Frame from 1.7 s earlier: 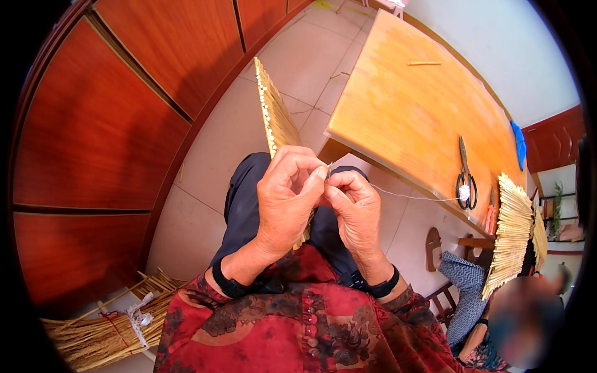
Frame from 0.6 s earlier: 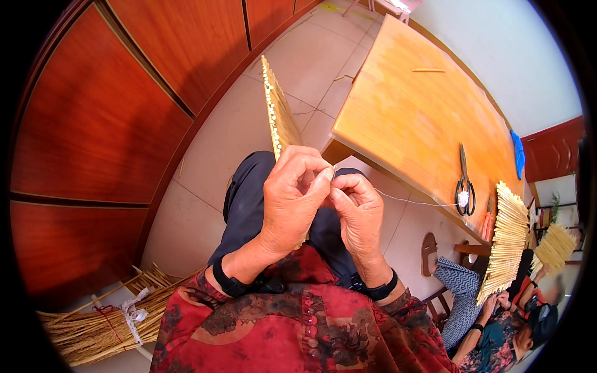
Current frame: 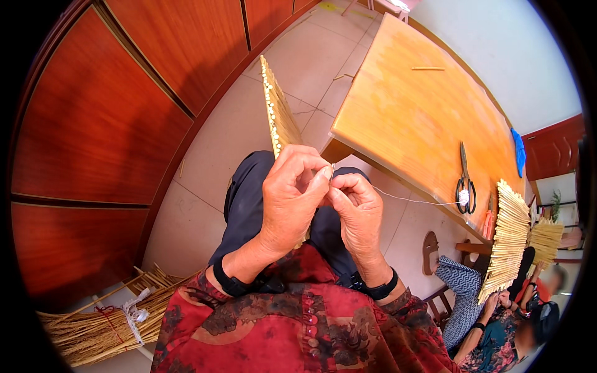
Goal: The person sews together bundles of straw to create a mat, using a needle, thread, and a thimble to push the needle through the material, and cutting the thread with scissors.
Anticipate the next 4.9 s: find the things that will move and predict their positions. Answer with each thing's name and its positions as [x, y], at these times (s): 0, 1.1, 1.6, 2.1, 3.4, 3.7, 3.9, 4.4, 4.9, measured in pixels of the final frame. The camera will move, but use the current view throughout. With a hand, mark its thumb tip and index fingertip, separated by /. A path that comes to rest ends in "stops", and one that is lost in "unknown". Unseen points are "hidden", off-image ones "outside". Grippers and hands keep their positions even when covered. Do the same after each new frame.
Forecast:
thin metal sewing needle: [332, 174] hidden [341, 192] hidden [347, 175] stops
white sewing thread: [394, 197] [404, 197] [409, 196] [418, 198] [404, 195] stops
left hand: [324, 173]/[325, 169] [336, 173]/[340, 173] [342, 172]/[350, 172] [346, 174]/[351, 172] [337, 173]/[340, 170] unknown
right hand: [333, 190]/[333, 184] [346, 183]/[349, 172] [348, 175]/[349, 167] [387, 156]/[377, 163] [351, 182]/[345, 180] [349, 181]/[344, 178] [346, 184]/[343, 177] stops

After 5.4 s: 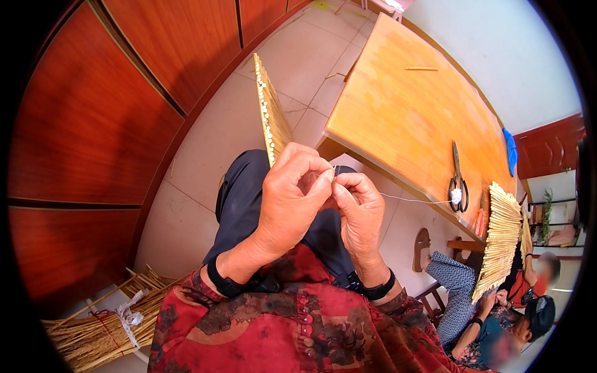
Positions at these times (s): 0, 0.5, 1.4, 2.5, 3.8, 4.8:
white sewing thread: [396, 197] [394, 196] [394, 196] [411, 194] [458, 197] [462, 206]
left hand: [325, 174]/[326, 173] [325, 175]/[328, 172] [324, 177]/[326, 174] [345, 222]/[346, 225] [406, 326]/[385, 323] [401, 312]/[379, 310]
right hand: [339, 187]/[335, 181] [339, 185]/[335, 180] [337, 188]/[334, 181] [358, 189]/[359, 185] [409, 217]/[414, 214] [408, 226]/[412, 219]

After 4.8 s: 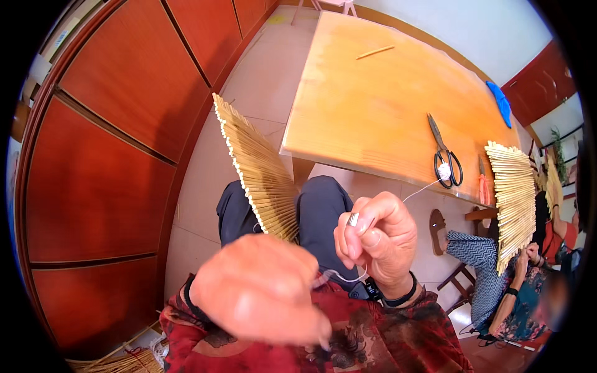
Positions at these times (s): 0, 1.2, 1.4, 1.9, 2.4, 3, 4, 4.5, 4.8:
thin metal sewing needle: hidden hidden hidden [322, 214] [327, 214] [331, 215] [333, 213] [336, 209] [333, 206]
white sewing thread: [409, 197] [415, 196] [410, 201] [397, 200] [400, 199] [395, 200] [394, 199] [396, 197] [398, 196]
left hand: [306, 330]/[295, 326] [308, 277]/[301, 283] [313, 217]/[318, 211] [315, 191]/[321, 192] [322, 191]/[327, 190] [322, 188]/[328, 187] stops
right hand: [361, 229]/[363, 220] [366, 217]/[366, 213] [349, 197]/[346, 195] [338, 188]/[330, 157] [337, 189]/[334, 182] [331, 194]/[322, 179] [335, 190]/[324, 176] [339, 182]/[339, 181] [358, 175]/[351, 177]

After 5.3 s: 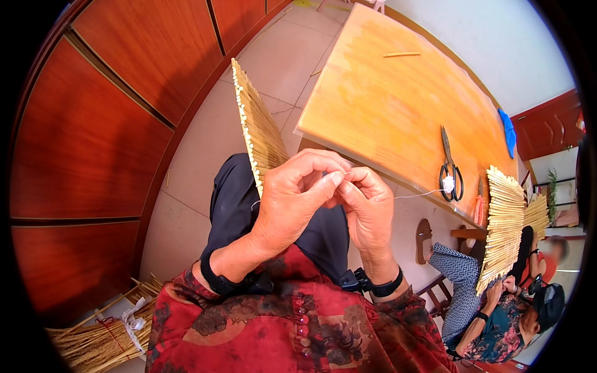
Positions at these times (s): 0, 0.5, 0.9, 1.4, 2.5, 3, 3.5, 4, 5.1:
thin metal sewing needle: [342, 183] [342, 169] [339, 168] [339, 168] [335, 167] stops
left hand: [337, 177]/[341, 174] [329, 171]/[332, 168] [327, 168]/[329, 167] [327, 169]/[328, 166] [324, 169]/[323, 167] [323, 169]/[322, 165] [325, 167]/[325, 164] [326, 168]/[326, 167] [329, 168]/[331, 170]
right hand: [343, 183]/[339, 178] [346, 180]/[342, 177] [345, 180]/[339, 176] [343, 177]/[337, 174] [340, 180]/[335, 175] [336, 177]/[334, 175] [337, 178]/[335, 175] [335, 179]/[333, 174] [340, 168]/[341, 165]

